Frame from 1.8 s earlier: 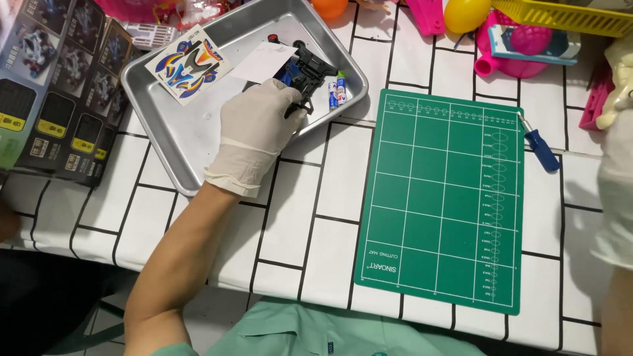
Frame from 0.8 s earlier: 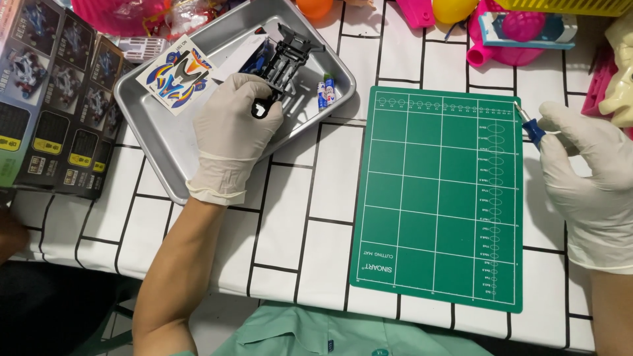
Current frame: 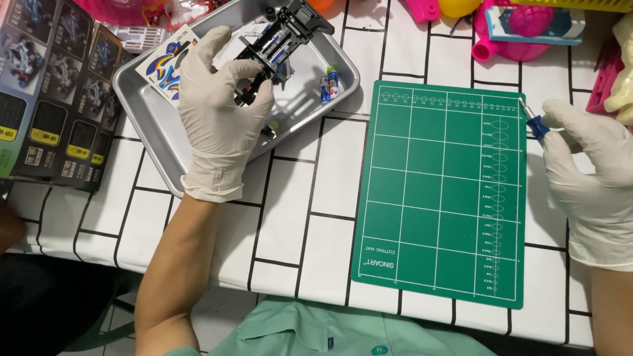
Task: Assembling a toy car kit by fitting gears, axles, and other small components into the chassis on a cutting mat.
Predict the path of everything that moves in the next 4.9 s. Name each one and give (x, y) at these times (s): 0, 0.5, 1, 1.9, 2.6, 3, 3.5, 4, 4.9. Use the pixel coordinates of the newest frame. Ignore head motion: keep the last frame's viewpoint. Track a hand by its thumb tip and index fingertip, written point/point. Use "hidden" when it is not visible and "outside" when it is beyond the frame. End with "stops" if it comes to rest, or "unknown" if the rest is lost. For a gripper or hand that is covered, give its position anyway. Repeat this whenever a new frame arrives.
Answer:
black toy car chassis: (279, 47) (303, 54) (390, 120) (419, 166) (427, 180) (419, 170) stops
left hand: (260, 78)/(256, 69) (289, 84)/(279, 69) (369, 147)/(352, 104) (406, 206)/(394, 159) (406, 203)/(409, 176) (390, 181)/(404, 167) (384, 173)/(403, 162) (385, 170)/(406, 161) (348, 115)/(350, 101)
right hand: (555, 130)/(553, 106) (554, 133)/(551, 107) (501, 147)/(495, 135) (467, 155)/(466, 147) (452, 137)/(452, 129) (446, 127)/(442, 121) (446, 127)/(440, 115) (447, 127)/(441, 118) (456, 128)/(455, 115)

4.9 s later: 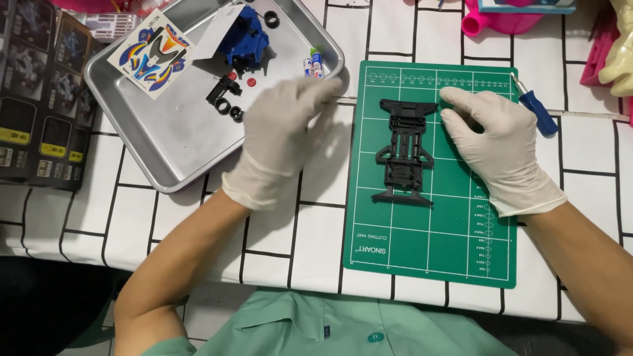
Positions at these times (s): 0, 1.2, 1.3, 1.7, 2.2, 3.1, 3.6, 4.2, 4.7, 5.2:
blue car body shell: (243, 40) (212, 22) (211, 21) (195, 25) (176, 55) (189, 63) (202, 72) stops
left hand: (332, 98)/(334, 83) (177, 22)/(179, 10) (172, 15)/(172, 7) (158, 9)/(154, 3) (121, 56)/(135, 33) (225, 42)/(224, 45) (235, 43)/(236, 43) (331, 32)/(346, 35) (411, 107)/(418, 102) (417, 111)/(422, 108)
right hand: (446, 107)/(444, 94) (448, 108)/(442, 97) (449, 107)/(443, 97) (448, 107)/(443, 98) (448, 107)/(442, 98) (451, 110)/(447, 100) (453, 112)/(446, 102) (450, 110)/(446, 100) (427, 118)/(438, 104) (427, 111)/(431, 111)

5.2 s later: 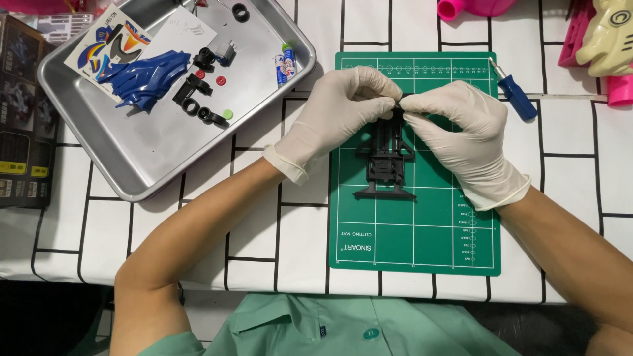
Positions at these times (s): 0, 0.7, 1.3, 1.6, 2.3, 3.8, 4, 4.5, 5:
left hand: (393, 103)/(398, 100) (370, 114)/(373, 85) (385, 142)/(378, 100) (387, 145)/(376, 101) (387, 145)/(380, 107) (390, 144)/(378, 111) (389, 142)/(379, 108) (343, 66)/(340, 60) (187, 24)/(173, 25)
right hand: (402, 103)/(406, 104) (400, 105)/(394, 106) (390, 108)/(382, 109) (388, 109)/(382, 110) (394, 115)/(381, 107) (395, 107)/(390, 100) (398, 104)/(392, 98) (439, 81)/(424, 79) (451, 76)/(433, 76)

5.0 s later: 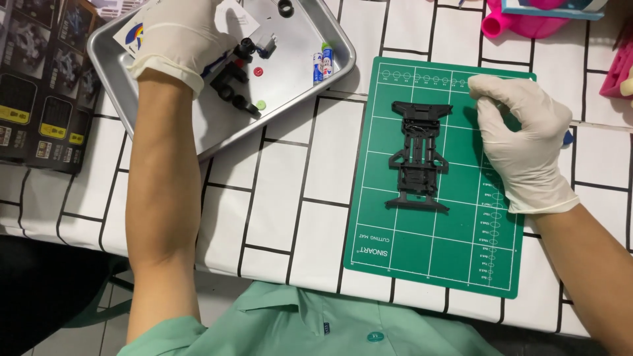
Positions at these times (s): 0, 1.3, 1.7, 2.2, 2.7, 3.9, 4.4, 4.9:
blue car body shell: (214, 65) (209, 84) (214, 91) stops
white paper card: (238, 20) (190, 70) (188, 68) hidden hidden (187, 68) stops
colorful sticker sheet: (131, 36) (167, 66) (171, 62) (177, 53) stops
left hand: (231, 12)/(217, 12) (218, 59)/(215, 60) (218, 75)/(218, 76) unknown
right hand: (490, 91)/(471, 89) (487, 91)/(468, 89) (487, 91)/(468, 89) (488, 94)/(468, 92) (486, 93)/(469, 90) (482, 104)/(473, 97) (417, 154)/(434, 147) (434, 140)/(436, 147)

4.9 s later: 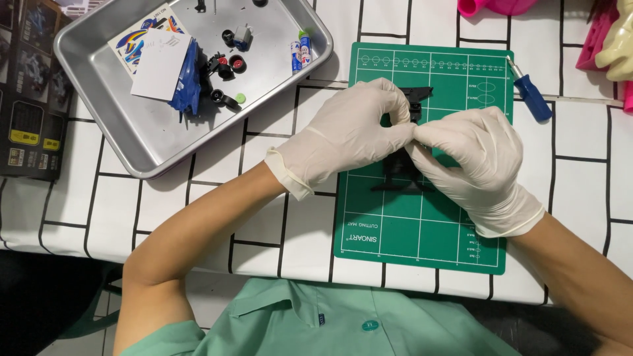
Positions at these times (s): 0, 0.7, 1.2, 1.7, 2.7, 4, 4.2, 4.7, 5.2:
tiny metal part: hidden (429, 123) hidden hidden (391, 147) (392, 151) hidden hidden hidden
left hand: (410, 130)/(397, 138) (427, 120)/(423, 122) (420, 116)/(428, 122) (394, 184)/(403, 91) (390, 211)/(403, 86) stops
right hand: (417, 125)/(418, 132) (424, 124)/(440, 116) (433, 117)/(425, 113) (405, 154)/(414, 134) (406, 141)/(402, 144) (399, 149)/(399, 123) (399, 152)/(398, 128) (400, 150)/(392, 131) (399, 151)/(393, 131)

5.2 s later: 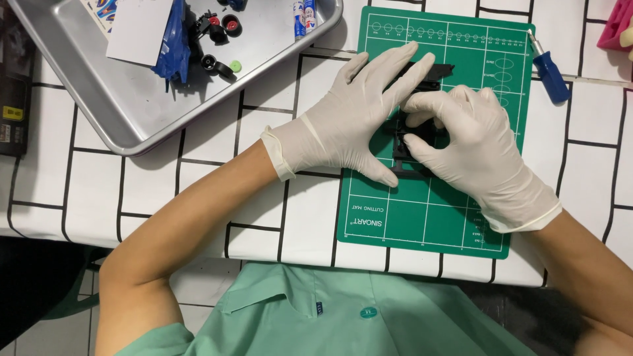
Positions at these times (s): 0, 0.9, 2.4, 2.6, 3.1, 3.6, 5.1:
right hand: (412, 131)/(409, 109) (412, 132)/(407, 107) (434, 126)/(412, 105) (441, 140)/(417, 123) (436, 146)/(420, 133) (444, 148)/(421, 134) (440, 143)/(422, 136)

